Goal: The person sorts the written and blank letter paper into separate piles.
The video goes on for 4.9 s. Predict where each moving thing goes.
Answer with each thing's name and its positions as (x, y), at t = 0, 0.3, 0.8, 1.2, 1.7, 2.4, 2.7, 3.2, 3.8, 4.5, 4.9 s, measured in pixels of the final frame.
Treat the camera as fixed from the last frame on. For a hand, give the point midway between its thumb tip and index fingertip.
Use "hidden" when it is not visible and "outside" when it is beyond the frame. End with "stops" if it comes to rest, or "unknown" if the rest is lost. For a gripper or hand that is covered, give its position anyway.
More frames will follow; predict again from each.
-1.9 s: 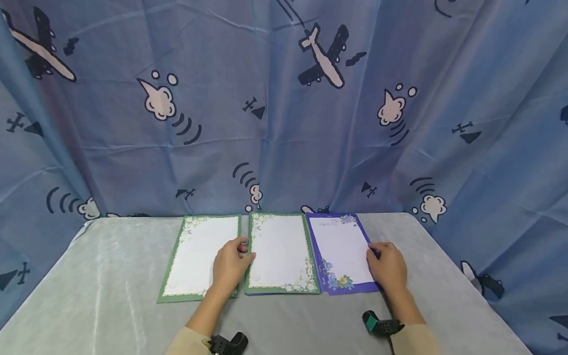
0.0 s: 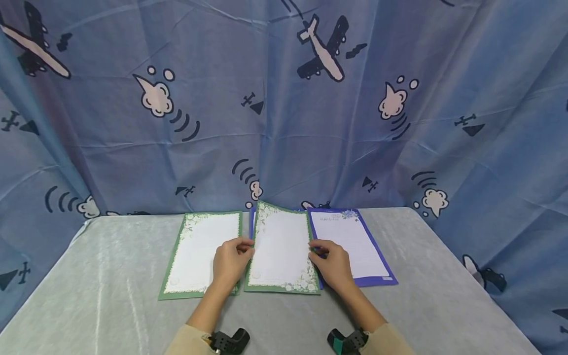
green-bordered letter paper: (281, 248) (282, 250) (282, 246) (283, 241) (279, 231) (239, 205) (227, 202) (223, 216) (213, 235) (211, 246) (209, 251)
left hand: (263, 246) (263, 246) (266, 247) (266, 241) (258, 228) (214, 206) (201, 204) (198, 214) (194, 232) (194, 243) (194, 247)
right hand: (319, 249) (320, 248) (321, 245) (322, 239) (322, 228) (287, 204) (275, 198) (268, 210) (255, 229) (250, 240) (247, 246)

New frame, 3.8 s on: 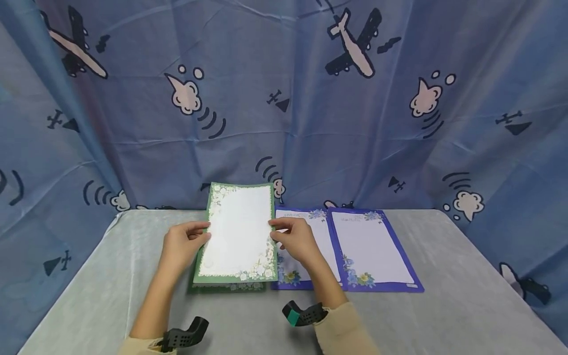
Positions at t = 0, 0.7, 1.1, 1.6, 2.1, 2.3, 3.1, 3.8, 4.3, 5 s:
green-bordered letter paper: (239, 233) (235, 243) (233, 248) stops
left hand: (220, 229) (218, 239) (218, 243) (218, 245) (217, 242) (217, 243) (217, 246) (223, 240) (258, 245) (280, 248)
right hand: (279, 227) (273, 239) (270, 244) (269, 243) (263, 242) (264, 242) (261, 244) (274, 233) (330, 238) (341, 249)

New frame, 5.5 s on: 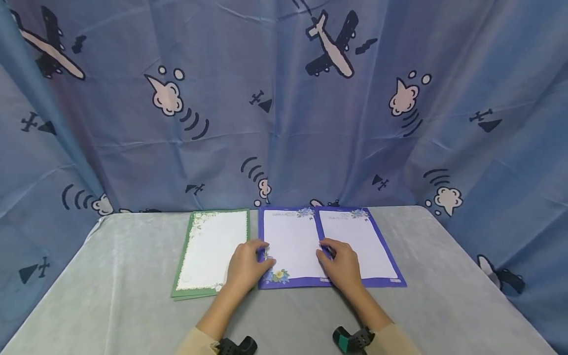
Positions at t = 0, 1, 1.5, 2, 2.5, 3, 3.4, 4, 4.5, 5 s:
purple-bordered letter paper: (291, 247) (293, 243) (294, 240) (296, 238) (309, 229) (331, 212) (357, 208) (362, 218) (360, 235) (356, 243)
left hand: (281, 253) (280, 254) (277, 248) (278, 240) (290, 227) (313, 220) (335, 217) (343, 230) (344, 243) (340, 252)
right hand: (328, 247) (333, 244) (335, 239) (337, 234) (348, 226) (377, 215) (403, 212) (408, 218) (401, 231) (396, 241)

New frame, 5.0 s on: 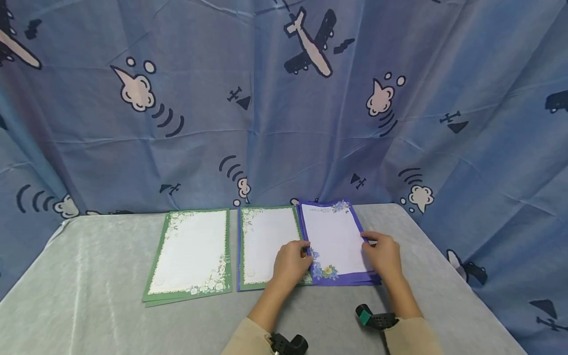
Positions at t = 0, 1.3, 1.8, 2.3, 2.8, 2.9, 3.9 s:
left hand: (320, 250) (318, 247) (268, 238) (253, 239) (257, 245) stops
right hand: (373, 238) (372, 243) (370, 242) (371, 242) (366, 242) (358, 238) (304, 251)

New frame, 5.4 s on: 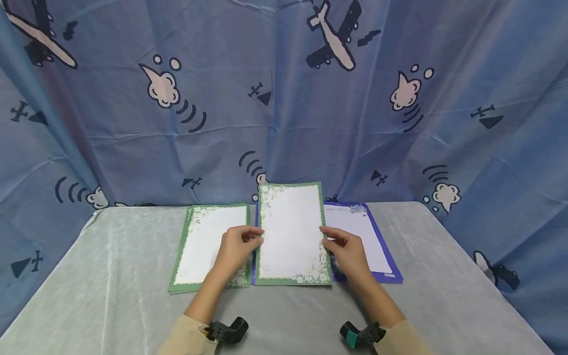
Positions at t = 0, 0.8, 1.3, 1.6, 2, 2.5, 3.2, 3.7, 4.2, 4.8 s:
green-bordered letter paper: (291, 233) (269, 215) (253, 195) (244, 199) (233, 205) (222, 219) (218, 236) (216, 241) (215, 244) (212, 245)
left hand: (273, 236) (251, 214) (225, 199) (217, 200) (207, 203) (201, 213) (202, 235) (200, 243) (197, 248) (200, 254)
right hand: (331, 234) (308, 207) (298, 185) (292, 193) (279, 204) (264, 217) (256, 235) (255, 240) stops

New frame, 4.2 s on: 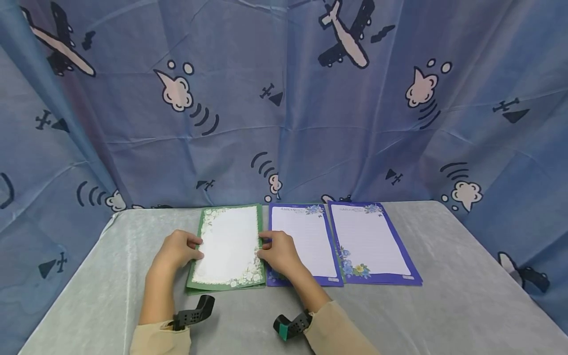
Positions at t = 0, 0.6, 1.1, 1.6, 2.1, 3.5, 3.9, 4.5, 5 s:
purple-bordered letter paper: (303, 243) (303, 243) (303, 243) (303, 243) (303, 243) (304, 242) (306, 238) (308, 234) (328, 224)
left hand: (212, 249) (214, 255) (239, 239) (281, 237) (282, 238) (286, 246) (288, 242) (289, 237) (304, 228)
right hand: (268, 243) (267, 243) (290, 233) (322, 232) (333, 237) (337, 237) (338, 235) (345, 229) (370, 213)

